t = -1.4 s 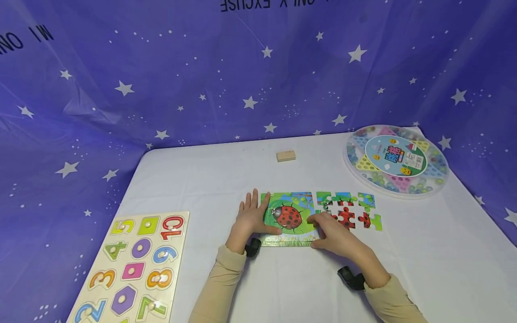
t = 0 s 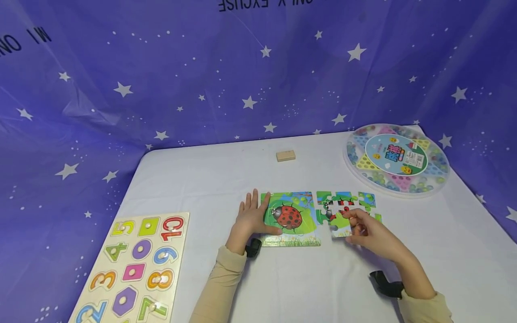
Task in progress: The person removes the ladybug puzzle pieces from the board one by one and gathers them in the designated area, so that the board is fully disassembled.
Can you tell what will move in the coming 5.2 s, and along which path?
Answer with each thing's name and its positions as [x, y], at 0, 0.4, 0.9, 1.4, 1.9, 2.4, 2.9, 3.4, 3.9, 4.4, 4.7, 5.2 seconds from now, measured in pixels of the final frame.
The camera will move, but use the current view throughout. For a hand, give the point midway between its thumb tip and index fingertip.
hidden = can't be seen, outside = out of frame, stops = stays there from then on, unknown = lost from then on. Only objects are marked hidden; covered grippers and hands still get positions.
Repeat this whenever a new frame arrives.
green corner jigsaw piece: [340, 225] [373, 244] stops
green edge jigsaw piece with grass: [292, 239] [292, 239] [292, 239] [292, 239] [292, 239] [289, 240] [289, 236] [319, 228] [346, 246] [348, 246] stops
right hand: [344, 230] [375, 246] [378, 247] [324, 226] [290, 235] [290, 234] [293, 235] [322, 228] [348, 247] [351, 248] [323, 236] [276, 232]

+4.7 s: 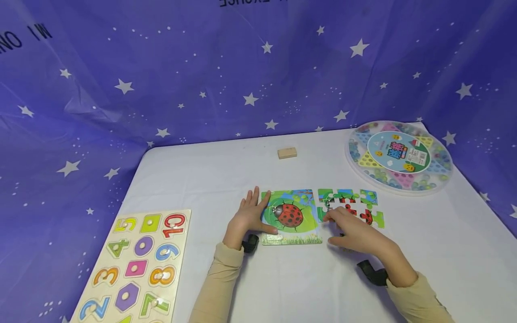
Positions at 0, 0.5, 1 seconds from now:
right hand: [324, 233] [277, 230] [272, 232]

